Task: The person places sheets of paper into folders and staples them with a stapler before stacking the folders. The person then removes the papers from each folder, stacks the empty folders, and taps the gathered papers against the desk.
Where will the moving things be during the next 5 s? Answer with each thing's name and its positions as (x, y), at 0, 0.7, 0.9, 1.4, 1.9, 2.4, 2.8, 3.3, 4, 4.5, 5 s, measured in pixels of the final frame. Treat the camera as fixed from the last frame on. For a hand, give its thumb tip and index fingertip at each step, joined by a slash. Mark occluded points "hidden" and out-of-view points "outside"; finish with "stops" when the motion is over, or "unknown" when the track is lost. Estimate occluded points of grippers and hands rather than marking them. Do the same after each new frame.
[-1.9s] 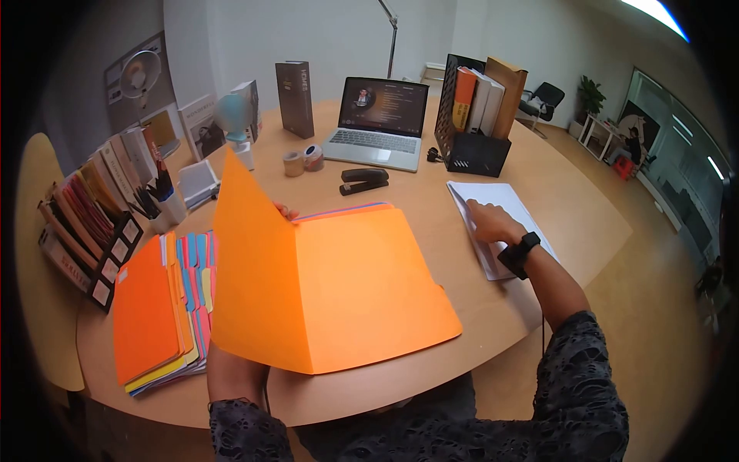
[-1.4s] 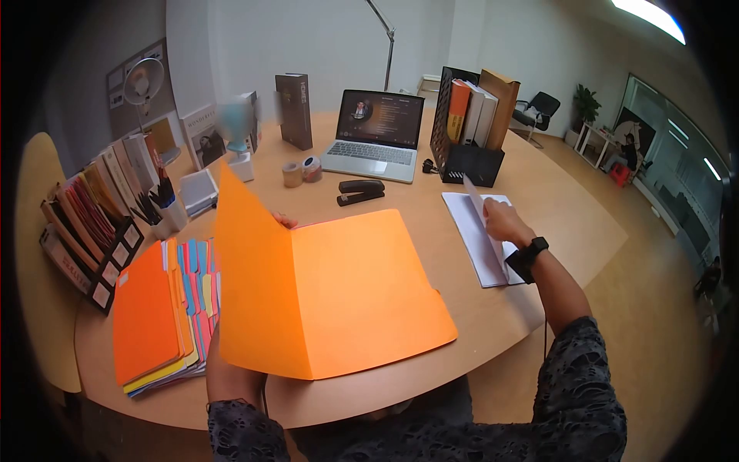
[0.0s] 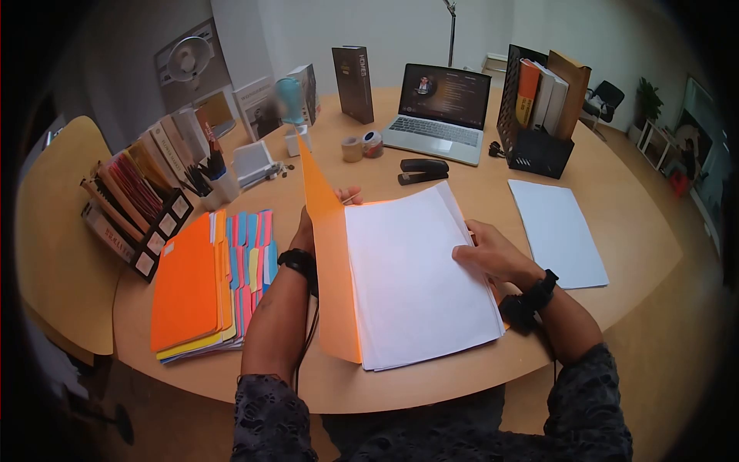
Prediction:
orange folder: (337, 277) (336, 273) (342, 272) (335, 277) (341, 275) (348, 250) (351, 247) (360, 260) (351, 263) (420, 266) (423, 268)
black stapler: (423, 171) (423, 171) (423, 171) (423, 171) (423, 171) (423, 171) (408, 174) (400, 193) (398, 207) (422, 187) (445, 169)
left hand: (334, 194)/(344, 196) (337, 196)/(354, 195) (338, 193)/(350, 193) (331, 197)/(339, 197) (338, 194)/(351, 195) (339, 192)/(352, 193) (340, 191)/(352, 192) (345, 191)/(351, 194) (346, 197)/(356, 195) (353, 203)/(355, 197) (358, 197)/(362, 183)
right hand: (465, 251)/(455, 235) (471, 244)/(468, 231) (469, 244)/(463, 231) (469, 245)/(468, 239) (471, 242)/(470, 241) (444, 178)/(441, 175) (418, 175)/(411, 169) (409, 194)/(399, 190) (410, 207)/(398, 200) (439, 162)/(435, 150) (471, 215)/(472, 225)

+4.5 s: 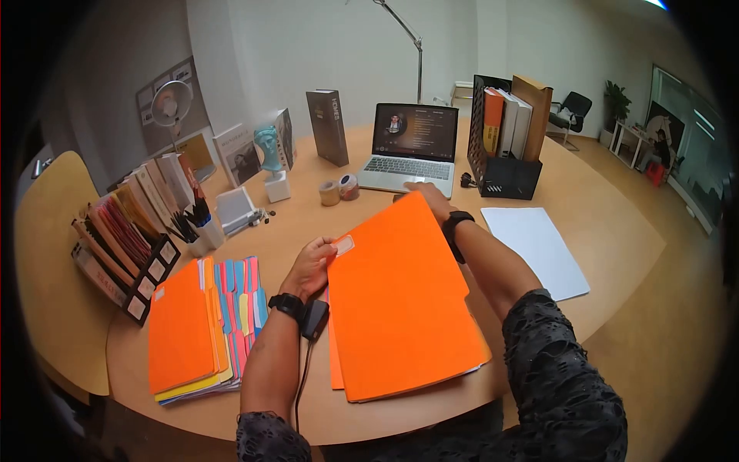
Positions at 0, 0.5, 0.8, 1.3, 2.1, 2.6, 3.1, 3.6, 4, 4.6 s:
orange folder: (402, 300) (401, 300) (402, 265) (189, 284) (181, 327) stops
orange folder: (336, 364) (336, 364) (336, 364) (336, 364) (336, 364) (336, 364) (401, 299) (372, 308) (372, 312) (371, 317)
black stapler: (396, 225) (414, 205) stops
left hand: (334, 247)/(335, 241) (338, 241)/(341, 227) (355, 264)/(362, 254) (150, 292)/(157, 281) (340, 300)/(339, 281) (356, 300)/(347, 293) (338, 245)/(340, 227) (319, 245)/(328, 241) unknown
right hand: (412, 201)/(408, 189) (445, 248)/(447, 257) (458, 236)/(454, 238) (450, 245)/(446, 254) (455, 245)/(449, 253) (452, 247)/(449, 253) (419, 213)/(398, 223) (488, 253)/(492, 245) (507, 271)/(514, 257) (520, 255)/(522, 251)

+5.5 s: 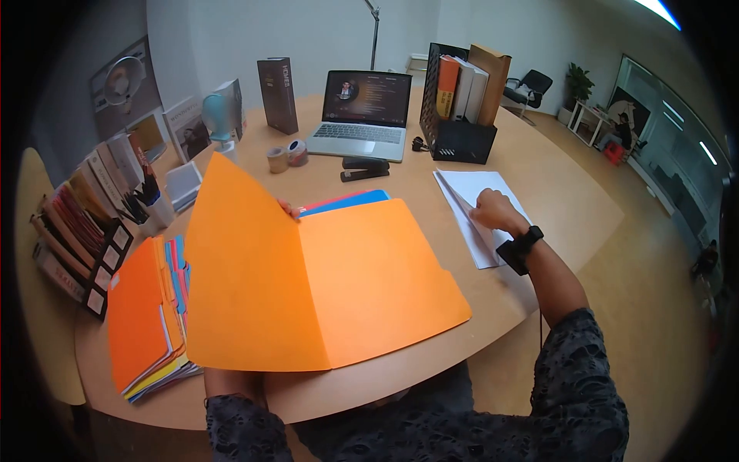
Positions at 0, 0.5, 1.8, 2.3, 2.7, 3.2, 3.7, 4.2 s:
orange folder: (328, 283) (327, 282) (328, 282) (324, 285) (296, 288) (297, 288) (294, 287) (289, 289)
white paper sheets: (485, 214) (482, 213) (492, 216) (479, 148) (373, 252) (368, 266) (369, 272) (369, 274)
left hand: (268, 266)/(277, 262) (264, 276)/(273, 271) (269, 319)/(278, 316) (270, 207)/(279, 209) (279, 201)/(286, 203) (279, 200)/(285, 203) (274, 201)/(278, 207) (271, 205)/(276, 208)
right hand: (476, 213)/(482, 209) (468, 219)/(477, 214) (475, 214)/(476, 210) (494, 134)/(490, 130) (421, 227)/(414, 224) (412, 242)/(412, 247) (419, 228)/(424, 238) (377, 168)/(379, 164)

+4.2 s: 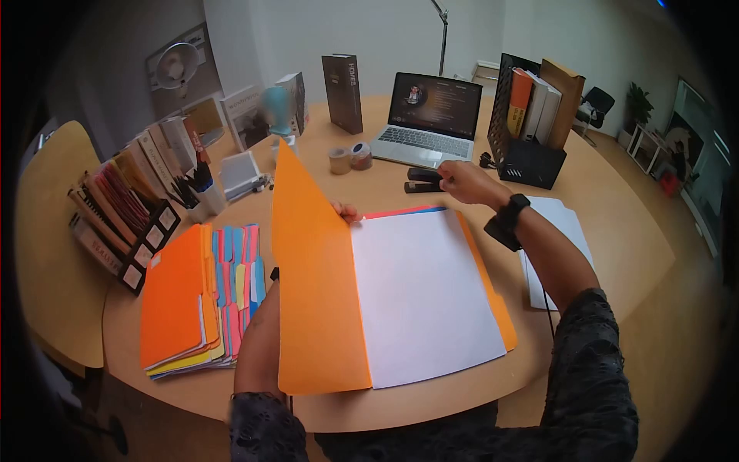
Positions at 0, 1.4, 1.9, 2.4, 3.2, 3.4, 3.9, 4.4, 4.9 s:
orange folder: (337, 298) (353, 292) (352, 277) (420, 299) (327, 269) (197, 258) (182, 302) stops
blue folder: (413, 217) (413, 217) (413, 217) (413, 217) (413, 217) (413, 217) (413, 217) (416, 294) (429, 296)
black stapler: (425, 180) (400, 223) (417, 197) (447, 180) stops
left hand: (329, 211)/(334, 214) (339, 209)/(353, 214) (343, 206)/(352, 209) (357, 219)/(363, 210) (254, 250)/(265, 234) (151, 261)/(159, 249) (185, 256)/(187, 256) (355, 232)/(361, 237) (384, 249)/(388, 238)
right hand: (444, 185)/(446, 180) (410, 227)/(400, 220) (426, 199)/(422, 197) (462, 174)/(465, 176) (472, 228)/(463, 235) (475, 225)/(467, 234) (482, 223)/(476, 229) (485, 229)/(483, 235) (483, 235)/(480, 229)

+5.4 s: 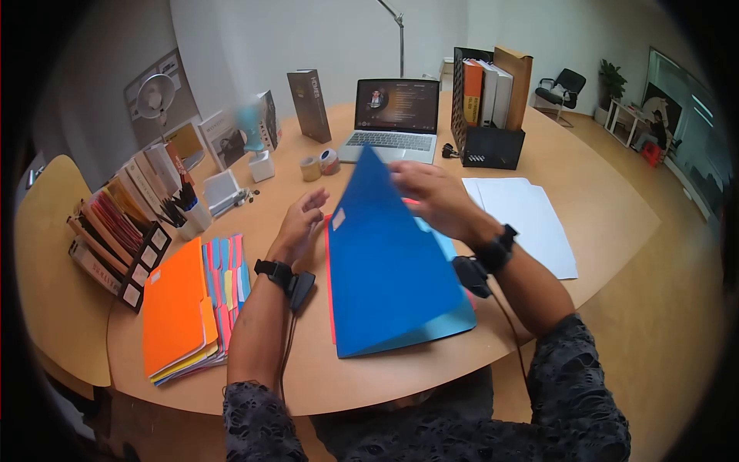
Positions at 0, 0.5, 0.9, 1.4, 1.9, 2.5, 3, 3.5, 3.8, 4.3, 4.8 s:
blue folder: (393, 266) (350, 281) (349, 282) (351, 282) (317, 287) (314, 289) (323, 287) stops
white paper sheets: (527, 224) (527, 224) (520, 224) (497, 176) (402, 257) (397, 281) (401, 278) (396, 281) stops
left hand: (320, 214)/(325, 192) (327, 219)/(331, 207) (336, 221)/(339, 212) (338, 215)/(341, 208) (318, 211)/(320, 206) (312, 213)/(313, 212) (313, 207)/(324, 208) (314, 208)/(326, 210) (314, 208)/(326, 211) (316, 208)/(327, 213) (316, 207)/(321, 214)
right hand: (403, 165)/(383, 170) (461, 214)/(477, 207) (491, 233)/(500, 235) (503, 181)/(507, 185) (463, 230)/(470, 236) (450, 258)/(457, 262) (444, 255)/(454, 258) (434, 251)/(450, 267) (436, 251)/(459, 270) (429, 206)/(442, 214) (412, 171)/(405, 165)

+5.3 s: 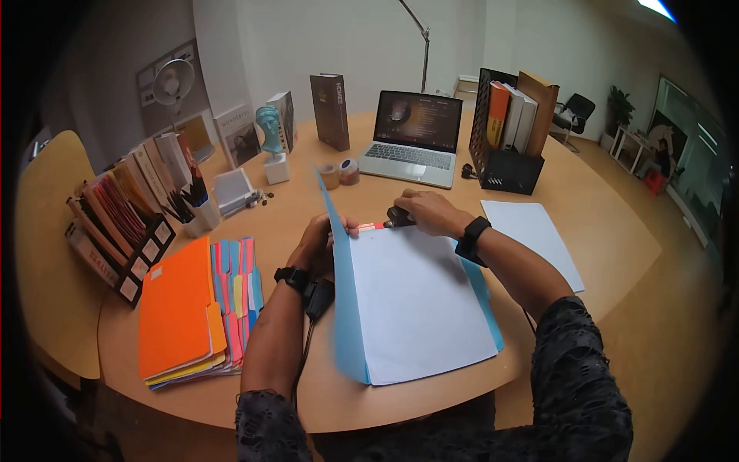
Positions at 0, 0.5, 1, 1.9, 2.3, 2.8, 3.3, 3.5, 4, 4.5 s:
blue folder: (351, 300) (357, 287) (352, 306) (417, 275) (420, 289) (384, 255) (176, 297) (187, 311) stops
red folder: (402, 224) (402, 224) (402, 224) (402, 224) (402, 224) (402, 224) (402, 224) (402, 224) (402, 224) (417, 273)
black stapler: (400, 216) (393, 222) (392, 228) (443, 191) (443, 191) (443, 191) (443, 191) (443, 191) (443, 191) hidden
left hand: (340, 219)/(350, 226) (341, 216)/(349, 224) (344, 215)/(354, 223) (349, 215)/(351, 212) (360, 214)/(361, 203) (324, 243)/(332, 231) (133, 300)/(139, 292) (132, 308)/(131, 313) (365, 287)/(367, 266) (346, 230)/(349, 208)
right hand: (413, 215)/(404, 210) (408, 224)/(393, 218) (400, 228)/(393, 224) (461, 206)/(460, 195) (466, 228)/(463, 232) (472, 209)/(460, 217) (474, 212)/(467, 218) (474, 214)/(469, 221) (473, 217)/(469, 227) (461, 178)/(434, 186)

